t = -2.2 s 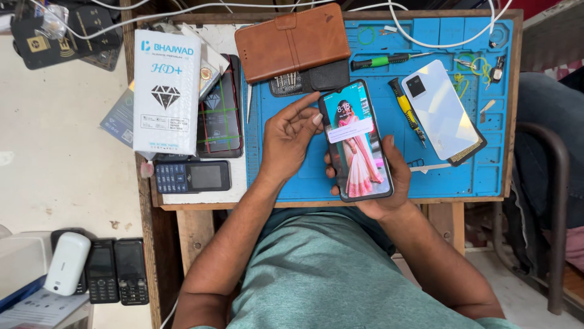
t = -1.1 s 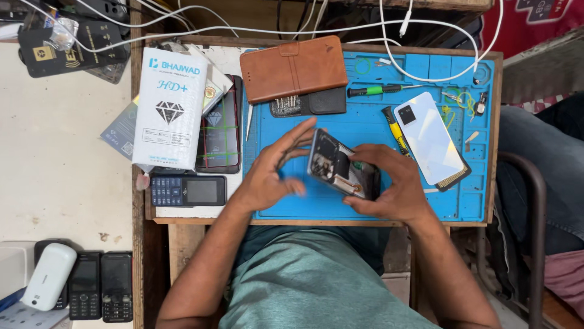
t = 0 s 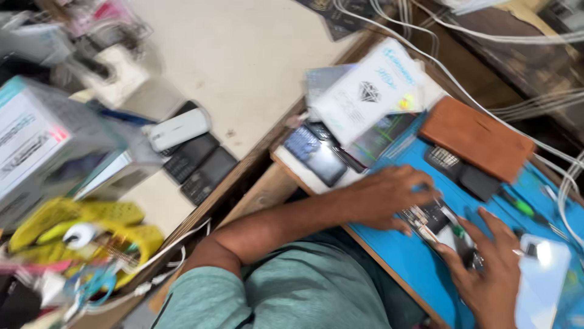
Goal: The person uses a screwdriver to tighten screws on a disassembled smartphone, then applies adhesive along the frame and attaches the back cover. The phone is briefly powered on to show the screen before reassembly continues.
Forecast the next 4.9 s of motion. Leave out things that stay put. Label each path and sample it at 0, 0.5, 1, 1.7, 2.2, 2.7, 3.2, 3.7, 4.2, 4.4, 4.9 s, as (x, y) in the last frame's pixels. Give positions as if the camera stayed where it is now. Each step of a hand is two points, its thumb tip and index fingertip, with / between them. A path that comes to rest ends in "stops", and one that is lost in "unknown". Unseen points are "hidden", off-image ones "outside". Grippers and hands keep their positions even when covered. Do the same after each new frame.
smartphone with its back cover removed: (442, 230) (441, 238) (441, 246) stops
white and blue adhesive tube: hidden hidden hidden (403, 238) (449, 281) (459, 283) (486, 292) (482, 253) (487, 243) (487, 245) (494, 257)
small black tube cap: hidden hidden hidden (466, 265) (482, 317) outside outside outside outside outside (568, 326)
left hand: (401, 236)/(435, 200) (359, 220)/(358, 213) (362, 232)/(366, 216) (386, 235)/(408, 205) (438, 260)/(441, 260) (449, 246)/(442, 249) (483, 254)/(478, 256) (473, 218)/(461, 226) (474, 209)/(469, 214) (474, 211)/(469, 216) (476, 222)/(469, 227)
right hand: (440, 251)/(462, 229) (369, 257)/(367, 222) (140, 236)/(144, 225) (434, 257)/(464, 250) (491, 326)/(477, 308) (480, 322)/outside outside outside outside outside (539, 314)/(557, 318)

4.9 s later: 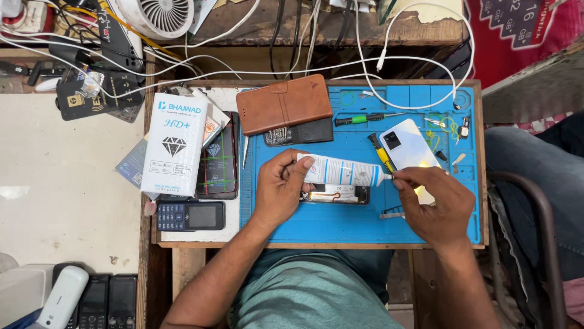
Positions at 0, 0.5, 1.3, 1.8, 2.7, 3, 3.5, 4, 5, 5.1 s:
smartphone with its back cover removed: (331, 187) (331, 187) (331, 187) (331, 187) (338, 162) (330, 171) (326, 157) stops
white and blue adhesive tube: (341, 171) (345, 189) (318, 157) (452, 172) (430, 178) (429, 179) (338, 171) (337, 170) (332, 173) (332, 174)
left hand: (309, 161)/(315, 165) (315, 177)/(315, 174) (285, 150)/(291, 150) (324, 205)/(324, 144) (329, 163)/(333, 114) (291, 127)/(334, 114) (276, 124)/(330, 114) (281, 123)/(335, 116) stops
right hand: (397, 178)/(402, 171) (401, 199)/(399, 208) (458, 175)/(482, 167) (413, 177)/(435, 169) (457, 190)/(422, 155) (458, 194)/(415, 155) (334, 183)/(336, 148) (341, 176)/(328, 146) (333, 177)/(326, 146) (333, 178)/(325, 149)

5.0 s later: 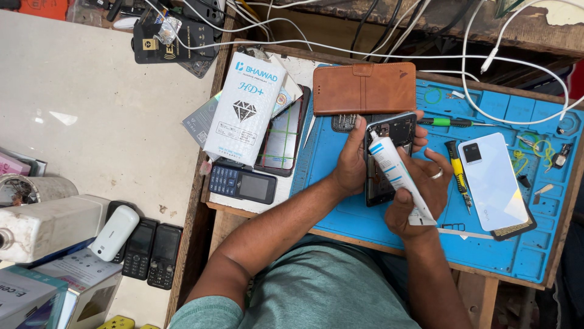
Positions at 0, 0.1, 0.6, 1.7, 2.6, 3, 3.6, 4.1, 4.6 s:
white and blue adhesive tube: (401, 180) (401, 180) (416, 176) (419, 182) (434, 179) (458, 177) (465, 176) (461, 192) (456, 203)
left hand: (356, 115)/(414, 118) (356, 115)/(415, 117) (356, 116)/(413, 114) (355, 121)/(413, 116) (356, 118)/(417, 117) (359, 116)/(416, 121) (359, 115)/(416, 119) (354, 111)/(417, 111) (349, 106)/(414, 105)
right hand: (404, 185)/(400, 149) (403, 187)/(399, 152) (416, 179)/(411, 146) (422, 183)/(421, 151) (433, 179)/(430, 148) (450, 172)/(442, 146) (461, 175)/(450, 153) (456, 188)/(445, 169) (451, 198)/(436, 184)

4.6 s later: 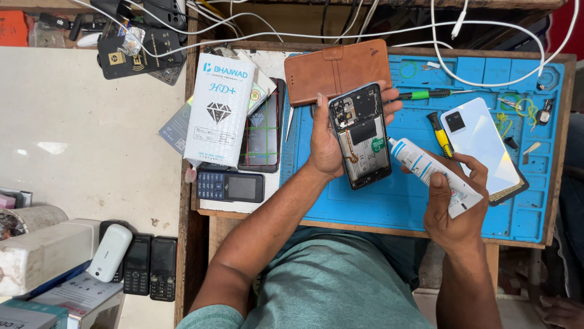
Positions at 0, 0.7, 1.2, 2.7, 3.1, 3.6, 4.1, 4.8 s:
smartphone with its back cover removed: (360, 136) (354, 127) (348, 123) (347, 119) (347, 118) (347, 118) (347, 117) (353, 123)
white and blue adhesive tube: (435, 175) (435, 184) (430, 193) (428, 192) (412, 202) (408, 205) (399, 209) (397, 203)
left hand: (316, 93)/(383, 82) (305, 89)/(368, 75) (299, 87)/(359, 73) (299, 87)/(356, 70) (298, 88)/(356, 70) (298, 89)/(354, 70) (299, 87)/(355, 70) (307, 87)/(362, 75)
right hand: (429, 171)/(414, 159) (427, 181)/(412, 169) (425, 187)/(412, 175) (423, 187)/(417, 170) (408, 197)/(401, 179) (403, 202)/(394, 185) (395, 204)/(385, 191) (391, 199)/(382, 181)

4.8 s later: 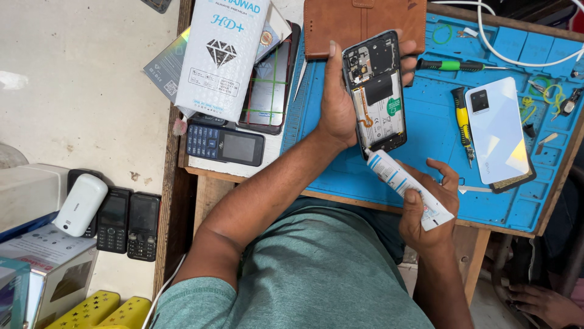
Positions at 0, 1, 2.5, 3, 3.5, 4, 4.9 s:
smartphone with its back cover removed: (376, 94) (371, 88) (389, 118) (390, 119) (389, 117) (389, 115) (387, 111)
white and blue adhesive tube: (410, 188) (417, 196) (430, 134) (436, 128) (425, 144) (423, 148) (414, 167)
left hand: (331, 43)/(397, 38) (323, 36)/(392, 30) (372, 56)/(429, 68) (375, 59)/(430, 69) (370, 55)/(425, 66) (368, 54)/(423, 63) (364, 53)/(418, 59)
right hand: (405, 183)/(396, 162) (412, 197)/(402, 180) (426, 127)/(416, 106) (432, 122)/(423, 95) (420, 136)/(414, 117) (417, 137)/(412, 115) (406, 157)/(402, 137)

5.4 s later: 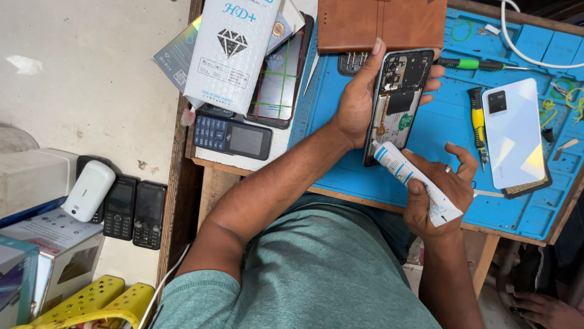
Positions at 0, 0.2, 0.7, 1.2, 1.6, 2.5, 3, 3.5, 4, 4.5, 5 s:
white and blue adhesive tube: (418, 183) (416, 188) (409, 205) (455, 209) (468, 208) (427, 166) (424, 176) (417, 193) (414, 204) (432, 208) (530, 191)
left hand: (373, 47)/(430, 57) (373, 46)/(430, 56) (370, 49)/(427, 57) (361, 41)/(425, 54) (362, 36)/(431, 52) (381, 43)/(442, 64) (380, 43)/(439, 63) (376, 46)/(435, 63) (370, 41)/(431, 59) (365, 39)/(430, 54) (346, 37)/(421, 52)
right hand: (410, 173)/(405, 153) (409, 178)/(404, 163) (402, 197)/(397, 180) (457, 213)/(437, 182) (461, 210)/(456, 178) (404, 156)/(412, 134) (401, 161)/(405, 144) (398, 176)/(399, 167) (397, 187)/(395, 176) (414, 193)/(417, 186) (557, 202)/(512, 190)

